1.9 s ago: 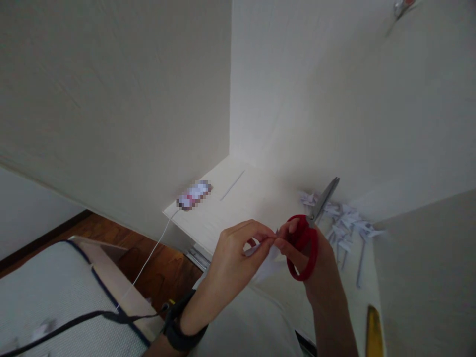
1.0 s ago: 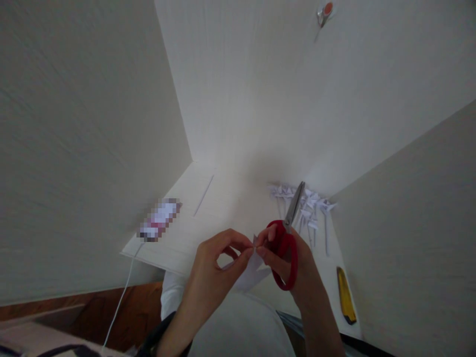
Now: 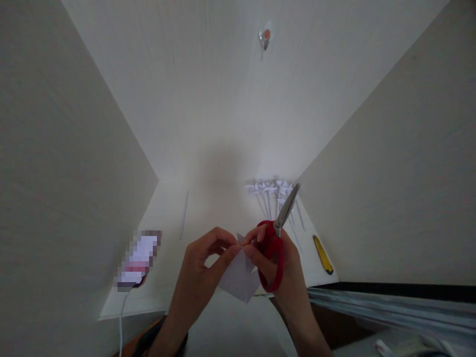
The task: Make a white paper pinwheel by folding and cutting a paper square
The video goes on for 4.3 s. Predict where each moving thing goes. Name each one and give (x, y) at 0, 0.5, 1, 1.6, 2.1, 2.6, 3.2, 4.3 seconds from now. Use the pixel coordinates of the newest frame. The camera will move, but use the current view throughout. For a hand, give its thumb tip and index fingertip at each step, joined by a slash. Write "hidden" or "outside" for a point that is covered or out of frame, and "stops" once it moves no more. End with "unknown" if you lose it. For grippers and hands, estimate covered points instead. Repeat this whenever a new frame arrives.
red-handled scissors: (277, 229) (275, 227) (282, 245) (279, 237) (279, 238) (275, 241) (275, 247) (271, 245)
white paper square: (240, 271) (239, 265) (237, 275) (240, 277) (241, 282) (242, 268) (240, 270) (236, 263)
left hand: (238, 245)/(236, 255) (237, 241)/(235, 249) (238, 256)/(237, 261) (242, 251)/(238, 258) (243, 254)/(243, 257) (239, 251)/(238, 257) (241, 255)/(235, 264) (235, 254)/(238, 260)
right hand: (241, 247)/(257, 245) (239, 241)/(257, 241) (243, 253)/(260, 256) (241, 252)/(257, 249) (244, 254)/(258, 252) (241, 253)/(254, 253) stops

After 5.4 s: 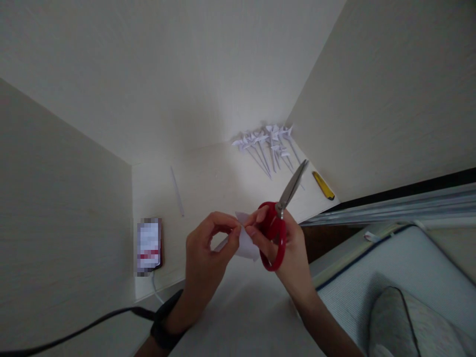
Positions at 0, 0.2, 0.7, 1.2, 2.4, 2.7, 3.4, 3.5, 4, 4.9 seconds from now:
red-handled scissors: (279, 209) (282, 206) (284, 206) (300, 218) (306, 217) (316, 226) (320, 235) (319, 235) (306, 221) (306, 232)
white paper square: (244, 240) (252, 254) (254, 270) (253, 271) (257, 281) (255, 279) (254, 279) (255, 279) (257, 283) (263, 262)
left hand: (235, 228)/(238, 232) (241, 233)/(243, 237) (244, 239)/(247, 246) (246, 246)/(252, 250) (257, 247)/(256, 253) (258, 247)/(260, 253) (264, 248)/(260, 256) (263, 249)/(259, 257) (267, 254)/(258, 258) (242, 239)/(245, 244)
right hand: (242, 229)/(259, 224) (246, 237)/(264, 224) (248, 254)/(265, 227) (246, 251)/(271, 234) (251, 255)/(276, 233) (257, 249)/(280, 235) (259, 253)/(280, 243) (257, 254)/(280, 241) (258, 250)/(276, 232) (283, 241)/(287, 230)

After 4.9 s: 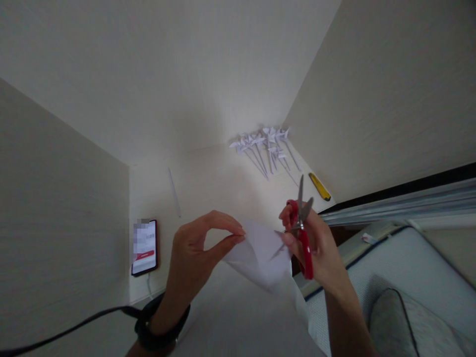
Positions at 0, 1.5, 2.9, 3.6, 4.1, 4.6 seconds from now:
red-handled scissors: (300, 225) (265, 242) (284, 232) (270, 224) (275, 216) (282, 214)
white paper square: (259, 255) (248, 283) (248, 252) (244, 277) (248, 274) (255, 268)
left hand: (238, 233)/(241, 237) (243, 238)/(246, 237) (241, 231)/(245, 228) (249, 236)/(254, 235) (246, 228)/(246, 236) (247, 226)/(245, 212)
right hand: (279, 234)/(282, 224) (253, 252)/(267, 249) (254, 246)/(266, 235) (248, 242)/(261, 236) (257, 239)/(264, 229) (264, 245)/(274, 231)

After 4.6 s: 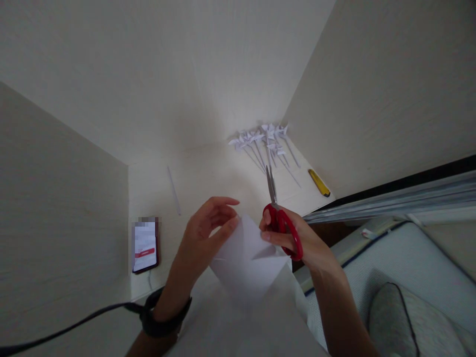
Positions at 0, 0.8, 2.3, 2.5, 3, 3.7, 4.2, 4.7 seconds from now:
red-handled scissors: (276, 207) (307, 195) (287, 208) (294, 209) (304, 204) (295, 208) (291, 212) (295, 210)
white paper square: (248, 261) (247, 237) (250, 227) (257, 238) (261, 247) (263, 255) (260, 249) (255, 242)
left hand: (240, 219)/(238, 206) (238, 222)/(234, 208) (255, 224)/(260, 229) (257, 223)/(262, 230) (259, 228)/(262, 237) (260, 235)/(264, 241) (259, 233)/(261, 242) (256, 230)/(259, 239)
right hand: (257, 239)/(268, 225) (275, 217)/(288, 209) (264, 219)/(271, 218) (262, 221)/(273, 217) (267, 227)/(277, 221) (261, 234)/(273, 225) (260, 231)/(272, 226) (264, 228)/(275, 222)

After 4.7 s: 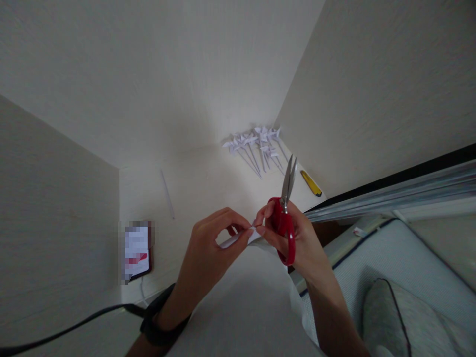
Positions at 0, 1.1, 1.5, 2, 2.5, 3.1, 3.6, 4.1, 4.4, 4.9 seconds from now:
red-handled scissors: (284, 207) (294, 208) (294, 211) (301, 224) (304, 224) (297, 219) (268, 227) (267, 228) stops
white paper square: (247, 239) (258, 234) (249, 249) (256, 273) (258, 278) (243, 264) (226, 260) (236, 248) (240, 254) (235, 255)
left hand: (248, 228)/(251, 237) (247, 222)/(254, 226) (247, 233)/(252, 238) (254, 242)/(258, 248) (258, 245)/(262, 247) (248, 233)/(246, 237) (252, 220)/(253, 221) (255, 227)/(257, 225) (253, 231)/(255, 230) (253, 228)/(252, 228)
right hand: (255, 226)/(265, 220) (258, 221)/(273, 219) (255, 237)/(270, 224) (253, 252)/(273, 234) (255, 244)/(273, 231) (287, 259)/(280, 218) (254, 237)/(271, 236) (259, 238)/(273, 237) (260, 238)/(275, 238) (265, 238)/(274, 237)

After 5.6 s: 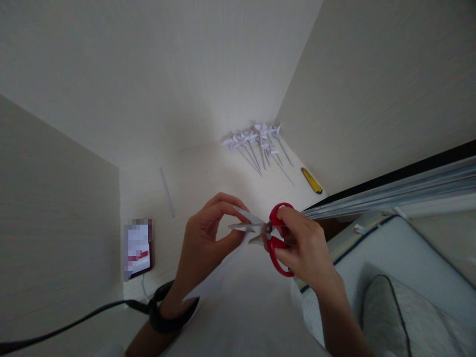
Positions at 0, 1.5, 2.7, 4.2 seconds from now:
red-handled scissors: (267, 229) (285, 211) stops
white paper square: (227, 267) (258, 243) (259, 252) (255, 255)
left hand: (251, 224)/(252, 225) (249, 225)/(253, 220) (257, 236)/(260, 235) (253, 230)/(261, 239)
right hand: (277, 236)/(283, 238) (260, 226)/(272, 226) (261, 225)/(269, 221) (256, 236)/(267, 226)

